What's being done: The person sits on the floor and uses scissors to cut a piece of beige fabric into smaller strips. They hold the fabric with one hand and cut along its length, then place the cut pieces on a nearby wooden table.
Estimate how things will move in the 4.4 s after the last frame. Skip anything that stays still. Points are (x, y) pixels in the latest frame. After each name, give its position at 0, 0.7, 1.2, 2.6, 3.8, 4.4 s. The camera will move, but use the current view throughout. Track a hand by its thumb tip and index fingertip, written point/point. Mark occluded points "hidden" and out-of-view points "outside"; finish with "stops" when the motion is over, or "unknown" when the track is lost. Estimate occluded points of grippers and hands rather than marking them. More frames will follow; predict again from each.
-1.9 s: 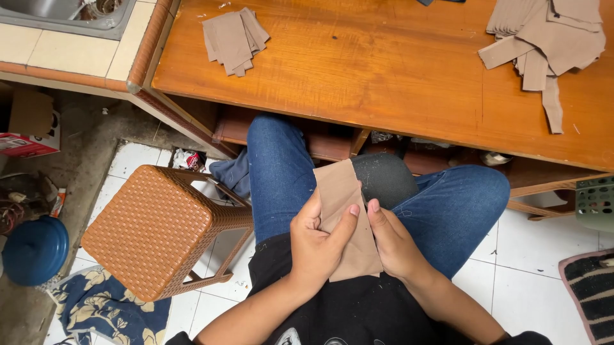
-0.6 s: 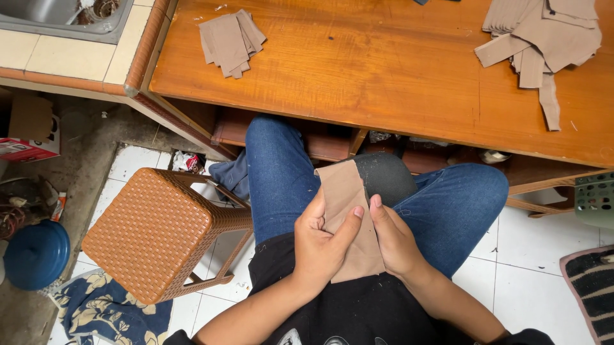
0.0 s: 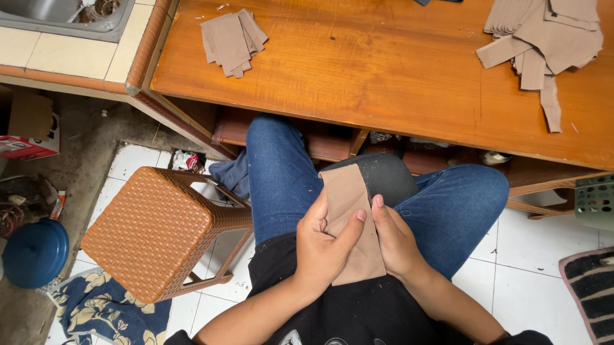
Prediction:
right hand: (376, 196)/(347, 221) (377, 196)/(347, 208) (376, 194)/(338, 202) (375, 194)/(337, 205) (377, 192)/(344, 212) (379, 192)/(350, 208)

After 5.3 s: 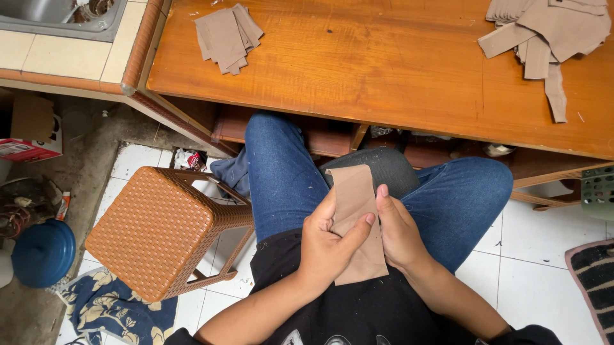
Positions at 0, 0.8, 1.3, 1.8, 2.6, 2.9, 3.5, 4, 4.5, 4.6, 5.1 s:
beige fabric piece: (358, 223) (357, 224) (352, 207) (363, 203) (362, 192) (359, 195) (360, 200) (346, 201) (356, 219) (353, 218) (357, 208)
black thread snips: (379, 211) (380, 210) (378, 195) (372, 175) (379, 165) (384, 180) (395, 198) (393, 209) (386, 201) (380, 202) (390, 204)
left hand: (371, 214)/(367, 184) (371, 215)/(367, 185) (367, 211)/(356, 167) (232, 141)/(231, 147) (261, 213)/(259, 214) (251, 165)/(257, 161) (334, 178)/(371, 159) (314, 134)/(333, 117) (334, 175)/(372, 183) (344, 181)/(358, 161) (315, 172)/(361, 192)
right hand: (382, 186)/(342, 195) (383, 185)/(346, 196) (359, 204)/(349, 182) (355, 181)/(366, 186) (361, 171)/(360, 159) (359, 192)/(356, 169) (367, 210)/(368, 165) (360, 221)/(375, 156) (360, 210)/(350, 198) (355, 210)/(347, 203) (367, 214)/(361, 176)

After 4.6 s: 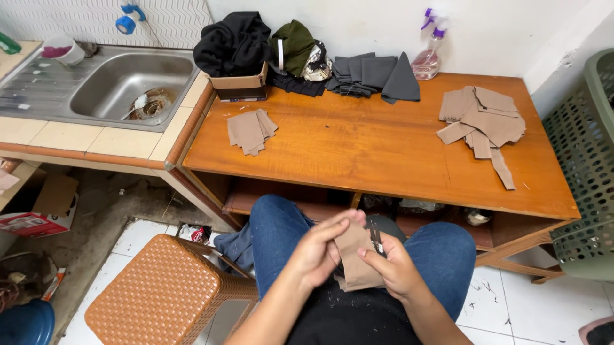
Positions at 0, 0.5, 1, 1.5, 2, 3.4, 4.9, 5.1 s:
beige fabric piece: (357, 256) (359, 249) (351, 240) (355, 247) (355, 246) (354, 264) (350, 253) (350, 253)
black thread snips: (377, 241) (385, 244) (386, 247) (384, 257) (377, 257) (381, 241) (379, 254) (373, 265)
left hand: (348, 224)/(357, 210) (324, 220)/(361, 237) (340, 216)/(347, 201) (349, 228)/(356, 209) (350, 230)/(338, 247) (334, 232)/(361, 250) (351, 241)/(353, 247) (347, 240)/(349, 228)
right hand: (358, 248)/(351, 243) (367, 252)/(361, 224) (364, 253)/(367, 209) (393, 255)/(355, 236) (381, 241)/(355, 235) (364, 245)/(362, 243) (363, 261)/(367, 262) (373, 248)/(347, 256)

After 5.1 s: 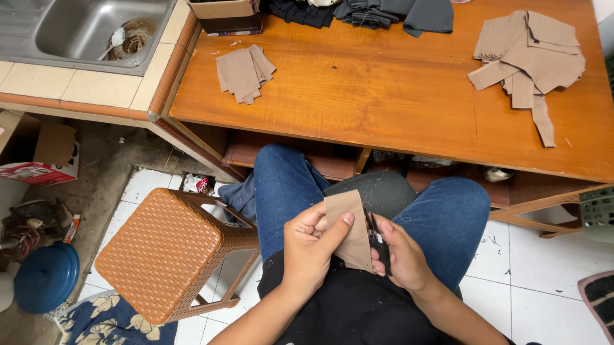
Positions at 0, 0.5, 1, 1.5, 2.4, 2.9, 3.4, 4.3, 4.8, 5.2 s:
left hand: (349, 217)/(352, 201) (349, 214)/(353, 222) (353, 216)/(353, 205) (356, 217)/(353, 204) (355, 216)/(349, 216) (354, 216)/(349, 202) (355, 213)/(350, 211) (355, 216)/(351, 204) (354, 213)/(347, 214) (356, 216)/(349, 202)
right hand: (379, 220)/(349, 227) (373, 220)/(362, 264) (373, 220)/(361, 264) (373, 219)/(361, 262) (372, 218)/(362, 265) (371, 217)/(361, 265) (370, 217)/(364, 265) (372, 213)/(365, 261) stops

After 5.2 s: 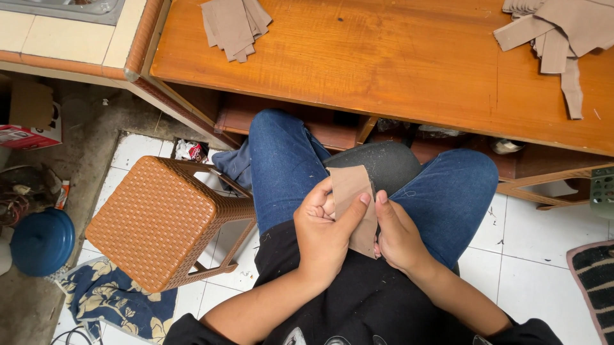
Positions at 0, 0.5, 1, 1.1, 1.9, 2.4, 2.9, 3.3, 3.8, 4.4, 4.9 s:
black thread snips: (377, 214) (377, 214) (381, 215) (381, 215) (378, 215) (380, 215) (379, 215) (381, 215) (380, 215) (380, 215) (387, 204)
left hand: (366, 196)/(357, 179) (368, 197)/(362, 188) (371, 197)/(365, 176) (371, 197)/(365, 176) (360, 189)/(359, 180) (365, 195)/(369, 191) (366, 195)/(369, 189) (367, 194)/(371, 188) (365, 194)/(369, 188) (366, 194)/(370, 197) (364, 195)/(369, 188)
right hand: (380, 192)/(368, 238) (380, 192)/(368, 244) (384, 190)/(370, 238) (384, 191)/(371, 239) (380, 191)/(373, 237) (383, 189)/(372, 239) (384, 190)/(372, 230) (386, 188)/(372, 234) (384, 189)/(373, 235) (384, 188)/(371, 234) (407, 195)/(374, 212)

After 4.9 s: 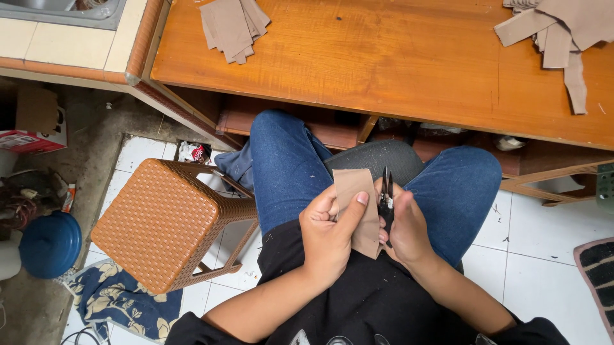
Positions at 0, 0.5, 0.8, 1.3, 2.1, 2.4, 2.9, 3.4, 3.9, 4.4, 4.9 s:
beige fabric piece: (360, 212) (355, 204) (355, 201) (355, 205) (352, 204) (351, 203) (351, 203) (354, 202) stops
black thread snips: (387, 203) (389, 202) (386, 205) (377, 208) (372, 212) (372, 211) (371, 209) (375, 211) (372, 209) hidden hidden
left hand: (363, 195)/(368, 187) (364, 192)/(359, 175) (359, 190)/(356, 175) (359, 196)/(353, 214) (355, 192)/(336, 218) (356, 190)/(343, 214) (356, 190)/(350, 208) (354, 190)/(343, 169) (353, 190)/(342, 169) (353, 189)/(343, 169) (358, 189)/(347, 168)
right hand: (406, 194)/(374, 211) (365, 210)/(375, 216) (363, 215)/(374, 218) (378, 193)/(371, 229) (373, 196)/(368, 239) (375, 195)/(370, 242) (374, 194)/(370, 239) (380, 191)/(355, 219) (378, 190)/(342, 215) (378, 190)/(346, 213) (376, 183)/(348, 211)

